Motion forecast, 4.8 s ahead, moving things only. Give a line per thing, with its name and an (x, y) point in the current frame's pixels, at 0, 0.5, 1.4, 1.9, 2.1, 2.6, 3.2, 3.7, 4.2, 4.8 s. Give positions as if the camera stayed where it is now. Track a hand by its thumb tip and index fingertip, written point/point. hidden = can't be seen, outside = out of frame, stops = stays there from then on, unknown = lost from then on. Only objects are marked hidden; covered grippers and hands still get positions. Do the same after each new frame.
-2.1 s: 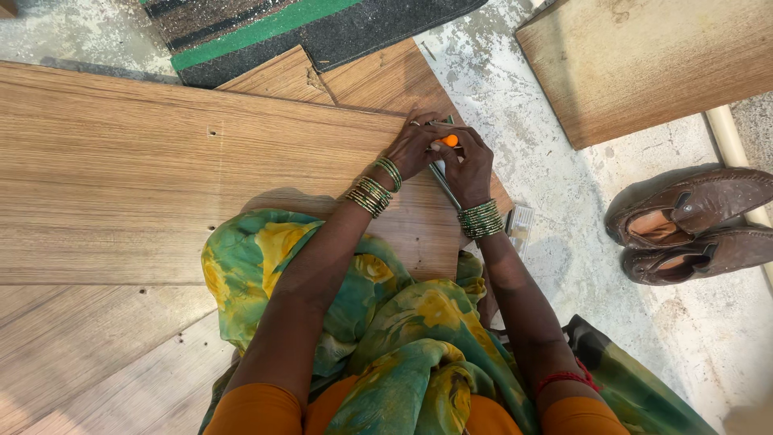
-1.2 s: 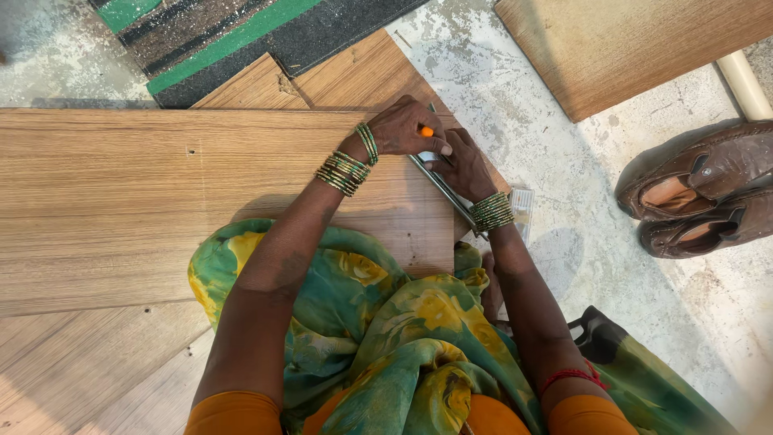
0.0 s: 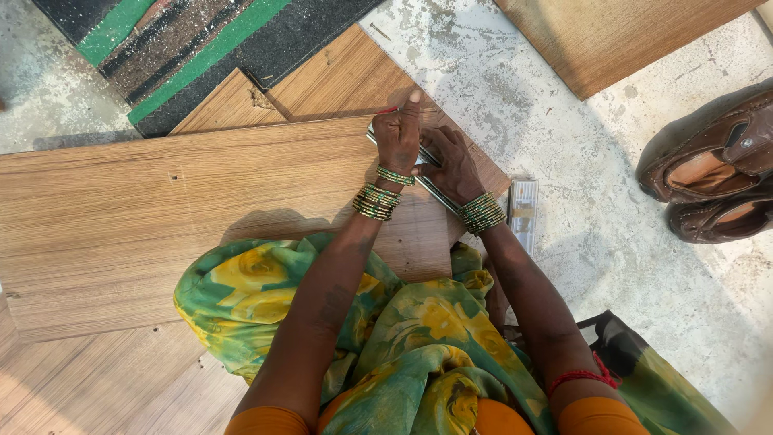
orange-handled screwdriver: hidden hidden (399, 121) hidden hidden hidden (409, 125) (405, 146) (404, 132) hidden
metal drawer slide with red end: (430, 180) (416, 198) (413, 197) (409, 194) (408, 189) (408, 194) (435, 192) (413, 200) (421, 205) (415, 202)
left hand: (416, 96)/(413, 139) (372, 93)/(393, 134) (426, 122)/(410, 146) (378, 98)/(384, 137) (354, 99)/(379, 131) (378, 93)/(387, 123) (437, 109)/(410, 114) (402, 146)/(411, 137) (429, 150)/(430, 140) (407, 96)/(409, 137)
right hand: (407, 175)/(421, 134) (399, 170)/(410, 144) (388, 170)/(412, 149) (390, 174)/(403, 147) (402, 172)/(404, 147) (393, 150)/(404, 126) (396, 130)/(399, 121) (398, 140)/(407, 121) (397, 159)/(413, 131) (395, 159)/(411, 127)

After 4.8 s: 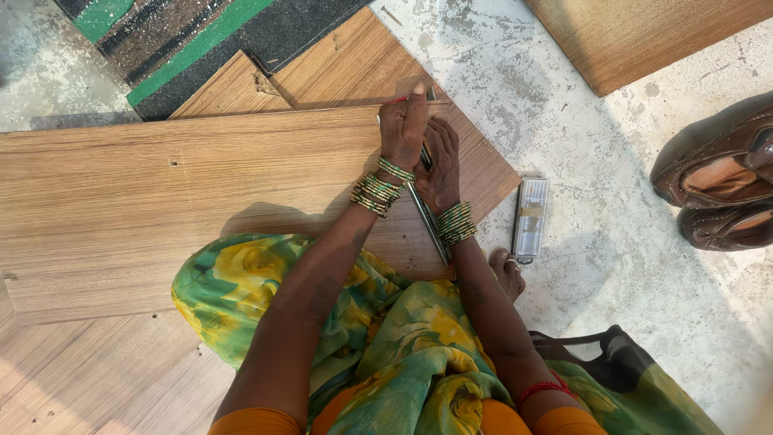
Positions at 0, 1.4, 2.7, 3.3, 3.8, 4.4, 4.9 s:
orange-handled screwdriver: hidden hidden hidden (407, 124) hidden hidden (422, 134)
metal drawer slide with red end: (420, 199) (454, 183) (437, 188) (434, 184) (427, 195) (428, 188) (433, 193)
left hand: (418, 90)/(418, 132) (423, 127)/(425, 109) (416, 142)/(420, 132) (423, 139)/(421, 126) (421, 148)/(420, 134) (431, 160)/(410, 113) (432, 167)/(406, 111)
right hand: (402, 154)/(420, 121) (426, 100)/(409, 96) (419, 103)/(437, 142) (435, 98)/(415, 112) (446, 101)/(436, 145) (421, 99)/(447, 131) (452, 111)/(430, 126)

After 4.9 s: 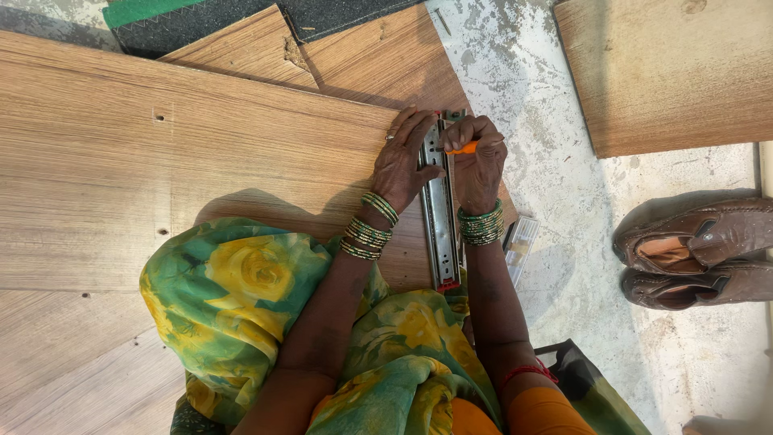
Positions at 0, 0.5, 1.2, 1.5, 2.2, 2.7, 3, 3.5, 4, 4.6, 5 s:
metal drawer slide with red end: (438, 205) (434, 199) (434, 191) (431, 189) (432, 192) (430, 192) (434, 197) (433, 198) (442, 200) (434, 191) (437, 198)
left hand: (442, 178)/(431, 115) (437, 176)/(427, 113) (437, 174)/(426, 115) (435, 175)/(425, 114) (436, 174)/(427, 113) (440, 173)/(429, 112) (436, 170)/(431, 111) (436, 168)/(434, 126) (433, 149)/(440, 143) (441, 141)/(445, 133) (439, 143)/(444, 138)
right hand: (499, 135)/(465, 142) (512, 137)/(473, 153) (524, 145)/(480, 162) (519, 143)/(476, 160) (495, 146)/(462, 162) (463, 147)/(446, 155) (457, 136)/(441, 156) (467, 133)/(452, 161) (460, 129)/(462, 163) (483, 134)/(449, 131) (471, 118)/(449, 157)

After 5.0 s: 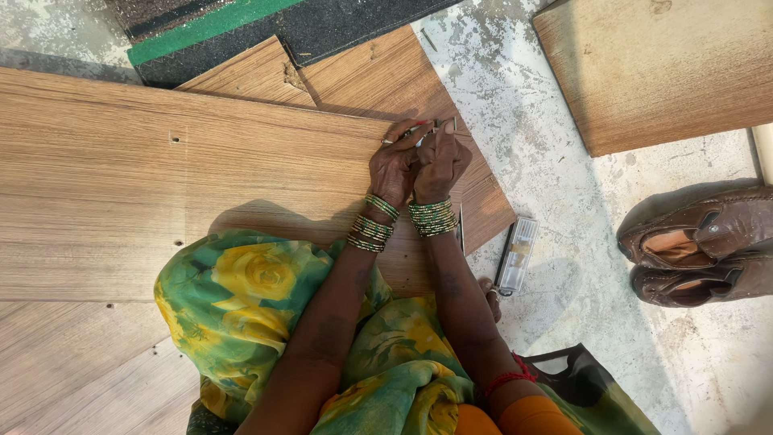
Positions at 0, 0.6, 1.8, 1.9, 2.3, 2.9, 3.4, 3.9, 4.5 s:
orange-handled screwdriver: (436, 151) (442, 154) (442, 155) (443, 154) (432, 140) (438, 156) (430, 143) (451, 155) (451, 151)
left hand: (426, 153)/(430, 149) (423, 168)/(428, 138) (405, 159)/(418, 134) (410, 157)/(421, 138) (422, 153)/(424, 148) (418, 153)/(422, 153) (422, 153)/(429, 149) (417, 163)/(428, 125) (414, 167)/(430, 131)
right hand: (450, 127)/(434, 164) (447, 122)/(435, 151) (447, 138)/(434, 139) (445, 138)/(433, 142) (457, 116)/(431, 123) (442, 128)/(435, 154) (462, 137)/(440, 137) (458, 129)/(450, 156) (462, 131)/(447, 151)

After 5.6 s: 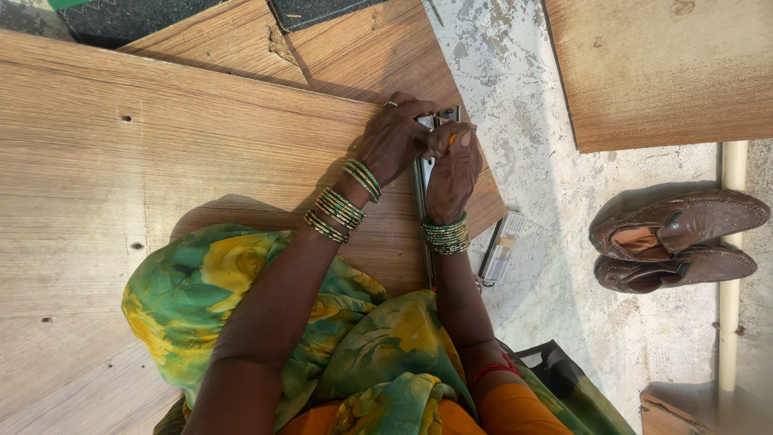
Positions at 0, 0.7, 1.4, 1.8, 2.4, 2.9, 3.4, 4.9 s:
orange-handled screwdriver: (451, 141) (464, 153) (466, 151) (464, 152) (467, 148) (461, 149) (467, 161) (483, 156)
left hand: (425, 146)/(431, 145) (434, 156)/(441, 148) (432, 140)/(451, 131) (437, 146)/(449, 142) (424, 123)/(441, 118) (442, 157)/(452, 143) (426, 131)/(445, 129) (422, 136)/(453, 117)
right hand: (473, 137)/(445, 148) (478, 136)/(453, 140) (459, 148)/(461, 146) (462, 156)/(456, 140) (462, 150)/(469, 139) (449, 157)/(462, 136) (462, 167)/(453, 152) (483, 155)/(487, 146)

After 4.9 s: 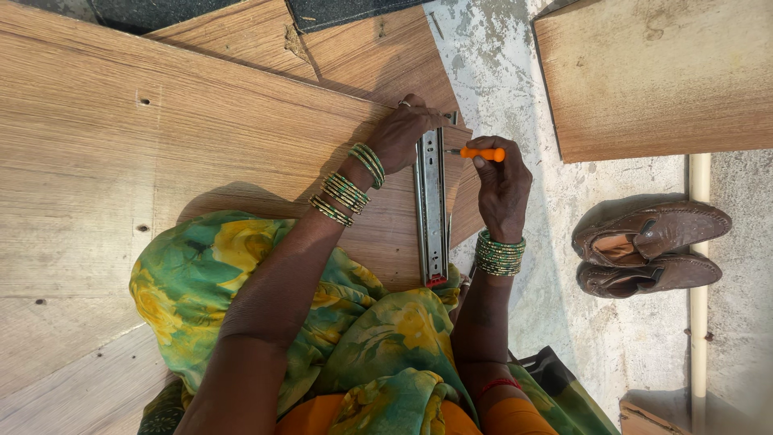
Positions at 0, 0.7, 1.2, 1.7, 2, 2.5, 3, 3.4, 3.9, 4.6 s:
orange-handled screwdriver: (476, 153) (496, 166) (468, 185) (429, 204) (451, 206) (444, 202) (447, 220) (449, 228) (434, 227) (428, 237)
metal drawer slide with red end: (431, 203) (423, 205) (402, 209) (414, 218) (429, 218) (415, 226) (417, 239) (420, 242) (410, 234) (385, 225)
left hand: (417, 140)/(446, 123) (413, 152)/(432, 136) (384, 137)/(395, 121) (402, 120)/(401, 103) (400, 149)/(401, 127) (413, 193)/(410, 143) (413, 209)/(419, 173) (418, 209)/(424, 169) (413, 190)/(416, 142) (381, 166)/(406, 132)
right hand: (475, 153)/(479, 144) (500, 163)/(502, 154) (454, 170)/(451, 161) (399, 215)/(418, 165) (432, 216)/(418, 195) (433, 202)/(411, 186) (438, 226)/(415, 202) (439, 232)/(415, 209) (409, 235)/(413, 188) (392, 249)/(417, 183)

